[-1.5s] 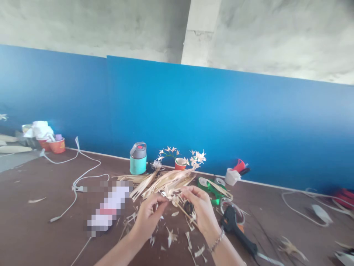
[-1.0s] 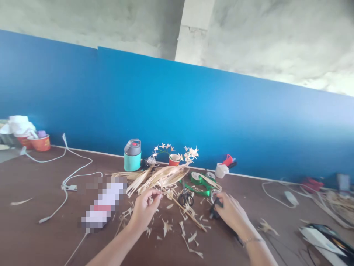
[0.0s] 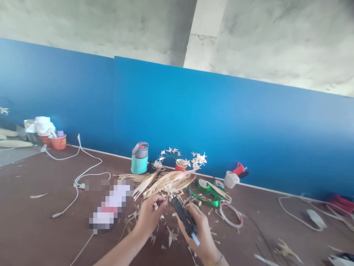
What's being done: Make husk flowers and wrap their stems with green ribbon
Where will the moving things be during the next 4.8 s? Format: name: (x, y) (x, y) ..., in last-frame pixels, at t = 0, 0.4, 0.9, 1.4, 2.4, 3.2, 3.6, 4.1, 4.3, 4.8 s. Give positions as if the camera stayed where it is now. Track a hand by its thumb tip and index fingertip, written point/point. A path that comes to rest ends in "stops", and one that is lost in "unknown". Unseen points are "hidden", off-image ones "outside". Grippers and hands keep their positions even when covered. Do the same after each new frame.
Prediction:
black hot glue gun: (184, 215) (182, 216) (182, 216) (183, 216) (183, 217) (182, 216) (183, 216) (186, 212) (193, 206) (194, 220)
star-shaped husk flower: (169, 197) (168, 199) (169, 199) (169, 199) (169, 199) (168, 199) (169, 199) (170, 198) (172, 199) (162, 193)
right hand: (182, 219)/(183, 221) (181, 221)/(185, 225) (181, 221)/(185, 225) (182, 221)/(186, 225) (182, 223)/(186, 226) (182, 222)/(186, 225) (182, 223)/(185, 225) (180, 216)/(183, 219) (182, 210)/(185, 219) (201, 230)/(197, 224)

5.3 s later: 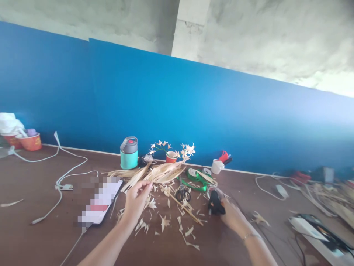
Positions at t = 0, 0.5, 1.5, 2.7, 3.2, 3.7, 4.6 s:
star-shaped husk flower: (152, 183) (156, 186) (163, 191) (165, 191) (165, 191) (165, 191) (161, 185)
left hand: (152, 185)/(152, 186) (155, 188)/(155, 189) (159, 195)/(159, 197) (162, 196)/(162, 198) (162, 196)/(163, 198) (162, 197)/(163, 198) (159, 192)/(159, 194)
right hand: (228, 215)/(220, 205) (175, 207)/(165, 205) (172, 188)/(169, 189) (171, 186)/(169, 188) (171, 186)/(169, 189) (171, 186)/(169, 188) (166, 190)/(167, 184)

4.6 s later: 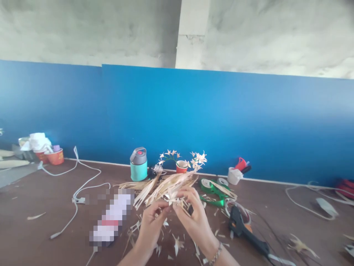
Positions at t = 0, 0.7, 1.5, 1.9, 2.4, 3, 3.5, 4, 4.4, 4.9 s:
star-shaped husk flower: (172, 199) (173, 205) (173, 205) (174, 205) (174, 206) (172, 203) (169, 202) (166, 198) (168, 199) (170, 204)
left hand: (170, 206)/(170, 209) (168, 211)/(170, 215) (166, 212)/(170, 215) (166, 212)/(170, 214) (166, 213)/(171, 214) (165, 213)/(168, 213) (170, 211)/(170, 212) (169, 207)/(169, 209) (171, 210)/(170, 212) (169, 213)/(169, 218)
right hand: (178, 205)/(178, 198) (174, 211)/(175, 210) (175, 210)/(175, 211) (174, 210)/(176, 212) (174, 210)/(175, 212) (173, 212)/(174, 208) (172, 209)/(172, 206) (188, 194)/(189, 206) (172, 207)/(171, 205) (174, 209)/(173, 211)

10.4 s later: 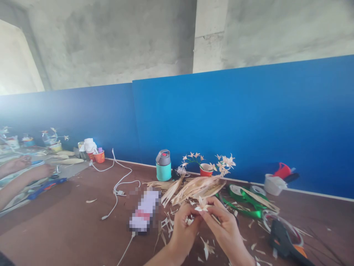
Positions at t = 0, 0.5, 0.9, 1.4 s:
left hand: (201, 216)/(201, 221) (200, 214)/(200, 220) (199, 213)/(200, 217) (196, 208)/(196, 209)
right hand: (201, 210)/(201, 218) (200, 210)/(199, 216) (200, 210)/(200, 217) (196, 211)/(194, 214)

